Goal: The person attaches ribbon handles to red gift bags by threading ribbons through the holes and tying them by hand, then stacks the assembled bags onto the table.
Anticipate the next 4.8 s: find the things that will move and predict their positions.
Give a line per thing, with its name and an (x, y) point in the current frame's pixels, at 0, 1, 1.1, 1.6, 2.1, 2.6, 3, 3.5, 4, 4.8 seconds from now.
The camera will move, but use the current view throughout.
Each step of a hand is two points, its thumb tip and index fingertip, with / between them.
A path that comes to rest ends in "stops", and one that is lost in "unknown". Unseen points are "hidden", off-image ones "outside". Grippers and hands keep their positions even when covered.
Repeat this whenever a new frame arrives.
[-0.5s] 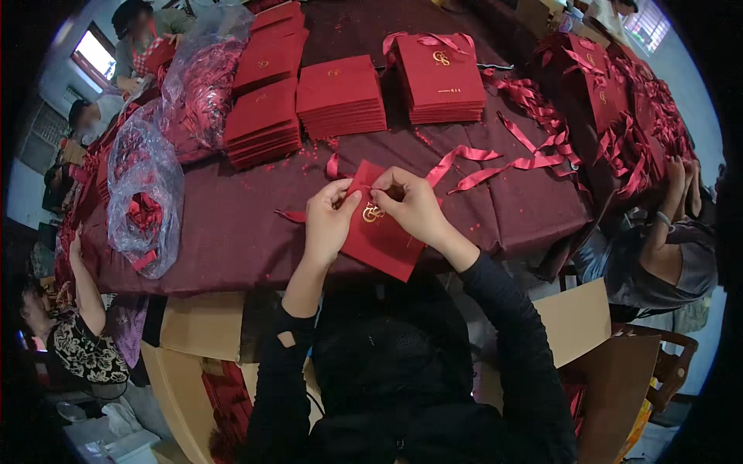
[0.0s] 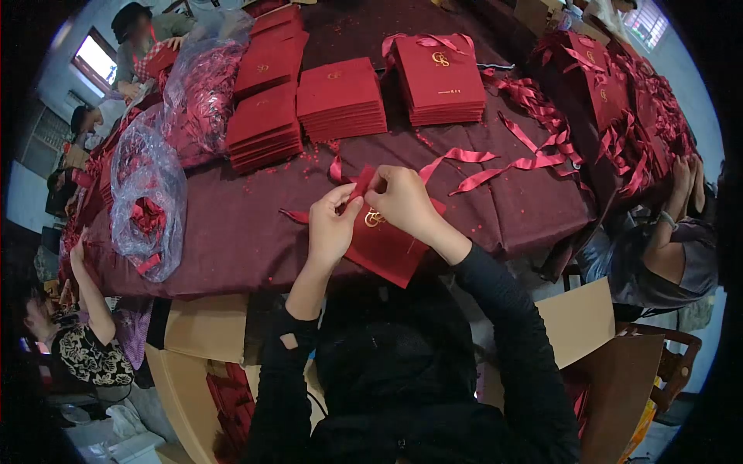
red gift bag with gold logo: (387, 233) (394, 233) (393, 233) (394, 231) (396, 231) (394, 224) (393, 226) (395, 228) (395, 226) (390, 212)
red satin ribbon: (439, 161) (437, 157) (437, 157) (443, 171) (442, 173) (428, 229) (388, 198) (379, 204) (382, 201) (382, 198)
left hand: (358, 198)/(355, 184) (361, 194)/(373, 189) (356, 192)/(365, 188) (316, 157)/(318, 156) (369, 249)/(348, 228) (364, 241)/(340, 221) (355, 240)/(342, 227) (350, 241)/(348, 229) (350, 241)/(347, 227) (340, 241)/(347, 228)
right hand: (372, 192)/(376, 188) (375, 199)/(381, 193) (375, 198)/(383, 194) (374, 200)/(385, 197) (373, 203)/(383, 199) (465, 269)/(472, 271) (378, 214)/(369, 231) (364, 233)/(361, 227) (365, 232)/(367, 226) (364, 241)/(370, 238)

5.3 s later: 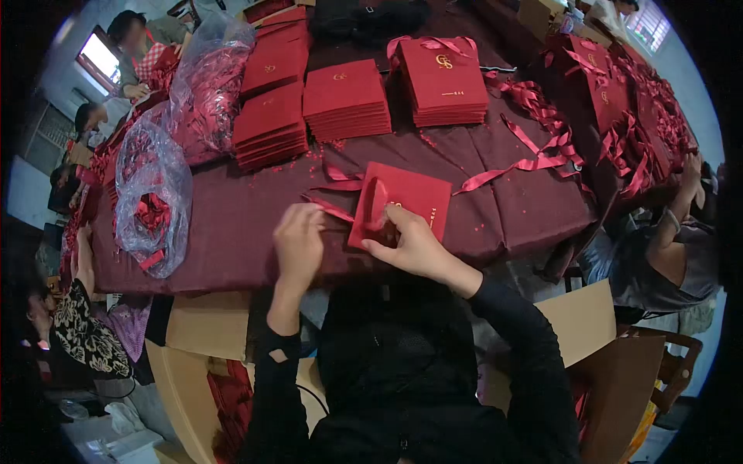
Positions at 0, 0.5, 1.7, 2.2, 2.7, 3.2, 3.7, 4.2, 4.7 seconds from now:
red gift bag with gold logo: (401, 210) (407, 204) (439, 72) hidden hidden hidden hidden hidden hidden
red satin ribbon: (377, 203) (367, 195) (432, 46) hidden hidden hidden hidden hidden hidden
stack of red gift bags with ribbon handles: (443, 80) (443, 80) (443, 86) (477, 87) (383, 199) (388, 168) (393, 175) (402, 182) (455, 73)
left hand: (318, 215)/(319, 208) (277, 218)/(277, 214) (419, 100)/(415, 94) (432, 120)/(343, 81) (362, 215)/(328, 151) (367, 191)/(333, 125) (380, 212)/(380, 166) (389, 197)/(384, 165) (283, 150)/(271, 139)
right hand: (369, 245)/(382, 229) (394, 219)/(411, 167) (458, 66)/(460, 84) (499, 77)/(503, 49) (393, 191)/(373, 146) (410, 183)/(428, 109) (404, 207)/(433, 142) (421, 192)/(431, 142) (461, 76)/(466, 84)

